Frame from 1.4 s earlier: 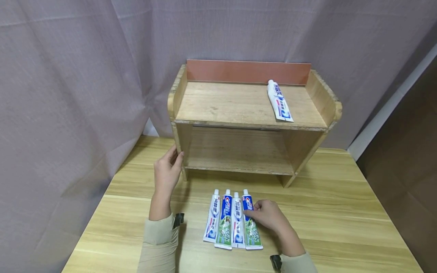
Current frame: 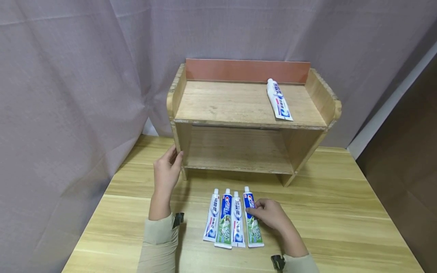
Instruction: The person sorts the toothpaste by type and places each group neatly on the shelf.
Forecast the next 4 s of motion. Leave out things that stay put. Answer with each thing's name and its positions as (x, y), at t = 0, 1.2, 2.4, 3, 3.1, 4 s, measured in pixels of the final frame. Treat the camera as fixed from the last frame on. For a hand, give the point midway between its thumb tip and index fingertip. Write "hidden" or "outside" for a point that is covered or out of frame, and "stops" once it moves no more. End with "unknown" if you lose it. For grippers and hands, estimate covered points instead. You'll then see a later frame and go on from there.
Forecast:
blue and green Crest toothpaste tube: (252, 218) (252, 217) (251, 212) (251, 210) (251, 209) (252, 205)
right hand: (257, 210) (257, 208) (257, 206) (257, 204) (257, 203) (258, 199)

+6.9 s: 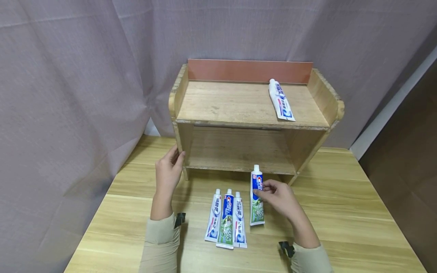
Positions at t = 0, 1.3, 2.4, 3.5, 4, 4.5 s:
blue and green Crest toothpaste tube: (257, 196) (258, 188) (260, 181) (264, 175) (265, 171) (266, 168)
right hand: (263, 191) (264, 183) (268, 177) (272, 171) (273, 167) (274, 163)

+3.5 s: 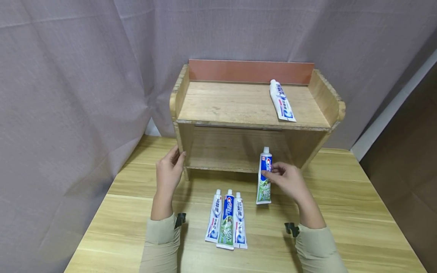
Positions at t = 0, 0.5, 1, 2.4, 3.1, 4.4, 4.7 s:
blue and green Crest toothpaste tube: (264, 176) (266, 172) (267, 168) (269, 160) (268, 157) (267, 153) (268, 151)
right hand: (272, 171) (273, 168) (275, 164) (277, 155) (277, 153) (275, 148) (276, 147)

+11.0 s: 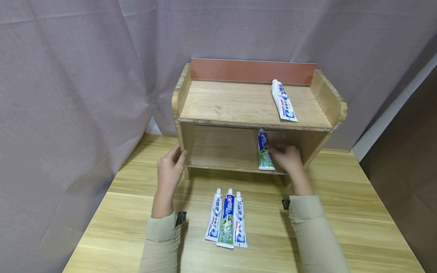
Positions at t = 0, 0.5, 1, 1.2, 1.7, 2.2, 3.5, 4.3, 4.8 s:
right hand: (278, 148) (279, 151) (279, 154) (280, 156) (281, 160) (282, 162) (278, 171) (270, 176) (265, 182)

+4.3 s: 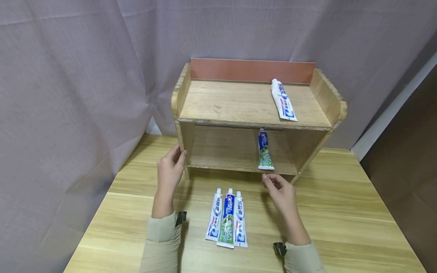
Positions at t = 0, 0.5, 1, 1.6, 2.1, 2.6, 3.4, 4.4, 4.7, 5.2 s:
right hand: (270, 176) (265, 181) (261, 183) (256, 190) (251, 199) (249, 209) (247, 216) (250, 215) stops

